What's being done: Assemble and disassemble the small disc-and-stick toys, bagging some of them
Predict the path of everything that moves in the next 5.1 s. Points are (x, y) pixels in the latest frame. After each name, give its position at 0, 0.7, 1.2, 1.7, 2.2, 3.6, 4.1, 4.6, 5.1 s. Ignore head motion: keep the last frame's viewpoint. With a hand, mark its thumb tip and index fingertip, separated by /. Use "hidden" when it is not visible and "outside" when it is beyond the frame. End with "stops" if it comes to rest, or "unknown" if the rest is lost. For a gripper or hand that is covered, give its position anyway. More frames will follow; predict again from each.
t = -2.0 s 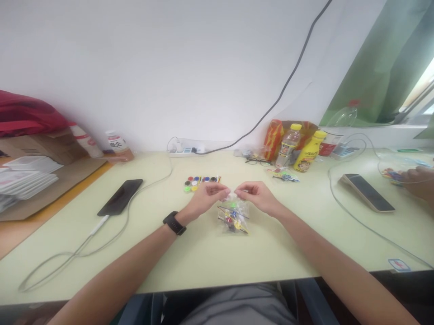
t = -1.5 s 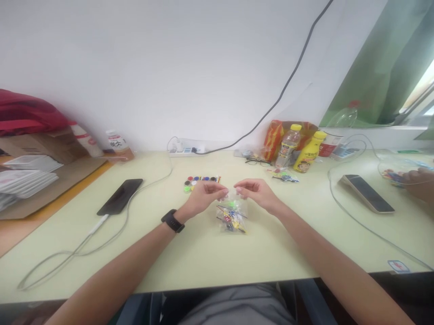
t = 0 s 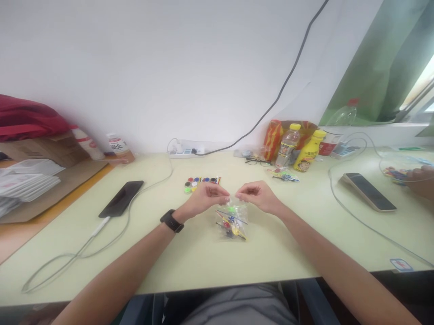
clear plastic bag of toys: (232, 220) (231, 211) (231, 209) (229, 210) (233, 206) (231, 205) (233, 211) (238, 214) (285, 200)
left hand: (230, 201)/(230, 197) (224, 192)/(225, 190) (224, 193)/(226, 190) (225, 193)/(225, 189) (222, 191)/(224, 189) (227, 195)/(227, 188) (231, 199)/(230, 201) (230, 203)/(225, 206) (222, 212)/(221, 216)
right hand: (236, 197)/(236, 198) (239, 193)/(235, 189) (244, 190)/(238, 190) (237, 192)/(234, 189) (243, 189)/(236, 187) (238, 191)/(236, 194) (235, 197)/(235, 201) (244, 204)/(245, 211) (292, 212)/(288, 215)

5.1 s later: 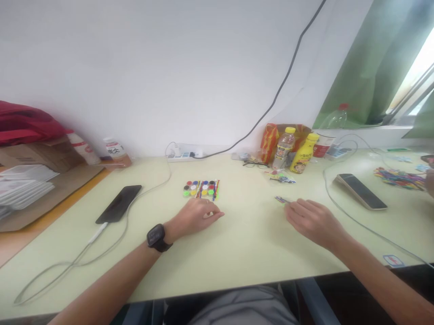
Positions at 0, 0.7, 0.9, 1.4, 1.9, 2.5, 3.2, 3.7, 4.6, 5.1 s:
clear plastic bag of toys: (283, 201) (292, 188) (295, 191) stops
blue disc: (205, 182) (205, 182) (205, 182) hidden hidden (232, 218) (237, 199) (238, 197) (240, 195) (241, 194)
black disc: (212, 182) (212, 182) (212, 182) hidden hidden (237, 224) hidden hidden (246, 199) (245, 202)
red disc: (212, 187) (212, 187) hidden hidden hidden (225, 222) (231, 214) (231, 214) (235, 196) (235, 195)
green disc: (211, 192) (211, 192) (211, 192) hidden hidden (230, 227) (222, 213) (218, 205) (221, 202) (223, 201)
yellow disc: (204, 192) (204, 192) hidden hidden hidden (219, 227) (215, 211) hidden hidden (216, 204)
blue stick: (216, 190) (216, 190) hidden hidden hidden (228, 239) (231, 235) (227, 229) (237, 200) (231, 202)
black stick: hidden hidden hidden hidden hidden (240, 232) (240, 231) (234, 228) (239, 203) (241, 204)
red stick: (218, 188) (218, 188) (218, 188) hidden hidden (246, 238) (244, 238) (244, 235) (243, 210) (245, 215)
left hand: (222, 215)/(221, 219) (218, 210)/(220, 210) (216, 200)/(219, 189) (225, 190)/(220, 182) (236, 206)/(241, 198) (235, 240)/(246, 213) (227, 216)/(231, 209) (223, 207)/(230, 200) (224, 212)/(231, 202) (216, 207)/(229, 199)
right hand: (290, 214)/(286, 216) (283, 204)/(282, 204) (273, 211)/(268, 207) (262, 210)/(251, 208) (258, 205)/(251, 204) (241, 200)/(234, 199) (239, 204)/(237, 202) (232, 239)/(223, 212) (237, 207)/(235, 198) (236, 206)/(234, 204)

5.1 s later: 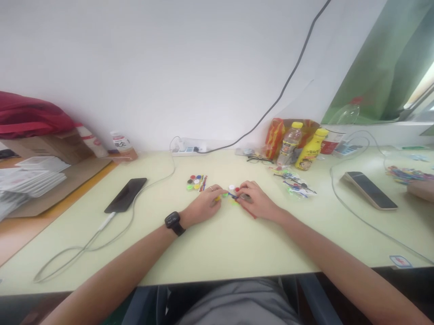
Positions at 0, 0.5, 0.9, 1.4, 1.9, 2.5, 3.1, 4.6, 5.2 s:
blue disc: (243, 189) (244, 188) (244, 188) (244, 188) (244, 188) hidden hidden (224, 191) (227, 194)
blue stick: (233, 196) (241, 185) (247, 176) (249, 184) (249, 184) (250, 183) (250, 182) (238, 194) (235, 191)
red stick: (247, 209) (242, 212) (237, 216) (237, 215) (227, 200) (229, 201) (233, 201) hidden hidden
left hand: (219, 201)/(231, 193) (239, 228)/(249, 214) (233, 212)/(242, 214) (234, 216)/(240, 219) (223, 199)/(230, 202) (225, 203)/(228, 207) (229, 212)/(236, 208) (229, 195)/(227, 190) (231, 201)/(230, 193)
right hand: (239, 200)/(236, 199) (242, 196)/(239, 197) (251, 183)/(250, 184) (247, 188)/(245, 188) (247, 189)/(245, 188) (248, 187)/(247, 187) (249, 185)/(247, 184) (242, 198)/(239, 198) (242, 193)/(239, 195)

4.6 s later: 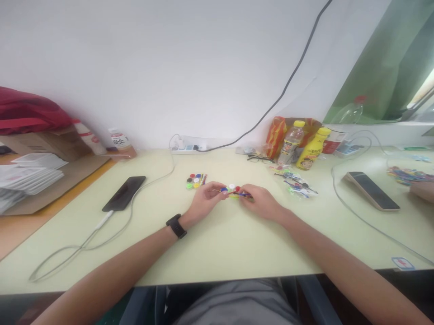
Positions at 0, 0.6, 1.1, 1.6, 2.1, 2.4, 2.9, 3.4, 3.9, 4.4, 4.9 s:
blue disc: (224, 190) (227, 193) (229, 195) (228, 197) (229, 204) (229, 205) (233, 203) (231, 197) (231, 198) (230, 193) (225, 190)
blue stick: (239, 193) (235, 191) (224, 198) (223, 199) (224, 207) (226, 208) (234, 207) (233, 201) (233, 199) (231, 197) (227, 191)
left hand: (229, 194)/(227, 189) (231, 201)/(231, 192) (233, 201)/(234, 195) (232, 202)/(233, 198) (228, 208)/(230, 205) (228, 210)/(229, 208) (233, 206)/(232, 205) (230, 200)/(229, 196) (231, 200)/(230, 197) (230, 199)/(229, 194) (224, 188)/(226, 188)
right hand: (243, 197)/(240, 197) (243, 192)/(239, 195) (236, 199)/(234, 193) (236, 200)/(233, 196) (236, 202)/(234, 199) (236, 203)/(234, 200) (240, 192)/(238, 188) (242, 195)/(239, 186) (239, 197)/(242, 196) (242, 192)/(239, 197) (245, 202)/(245, 208)

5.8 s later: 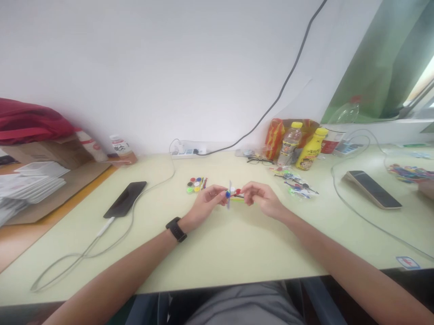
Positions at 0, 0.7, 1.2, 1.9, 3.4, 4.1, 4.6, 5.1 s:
blue disc: (228, 195) (230, 199) (230, 199) (228, 194) (266, 167) (261, 183) (260, 185) (258, 186)
blue stick: (229, 196) (232, 199) (232, 196) (230, 194) (267, 168) (257, 183) stops
right hand: (252, 200)/(243, 195) (240, 203)/(236, 183) (237, 203)/(237, 200) (242, 189)/(241, 186) (267, 170)/(266, 169) (259, 186)/(258, 186) (256, 186)/(259, 187) (254, 190)/(253, 189)

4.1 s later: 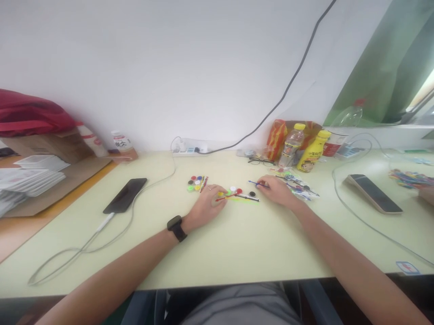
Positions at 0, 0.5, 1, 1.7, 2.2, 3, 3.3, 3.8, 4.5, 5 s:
black disc: (252, 194) (252, 194) (252, 194) (251, 189) (246, 193) (232, 203) (232, 204) (232, 202) stops
black stick: (248, 198) (248, 198) (248, 198) (248, 198) (248, 198) (243, 197) (246, 192) (240, 188) (237, 199) (225, 203)
left hand: (225, 201)/(228, 195) (225, 201)/(228, 195) (225, 201)/(229, 195) (229, 203)/(233, 196) (232, 203)/(234, 194) (237, 211)/(237, 202) (237, 211)/(237, 203) (236, 210)/(236, 201) (236, 206)/(238, 199) (233, 206)/(239, 199)
right hand: (260, 187)/(259, 187) (257, 186)/(259, 188) (255, 190)/(254, 189) (254, 192)/(252, 192) (249, 192)/(249, 194) (250, 197)/(247, 201) (253, 195)/(252, 197) (245, 191)/(247, 194) (239, 200)/(235, 200) (239, 202)/(236, 204)

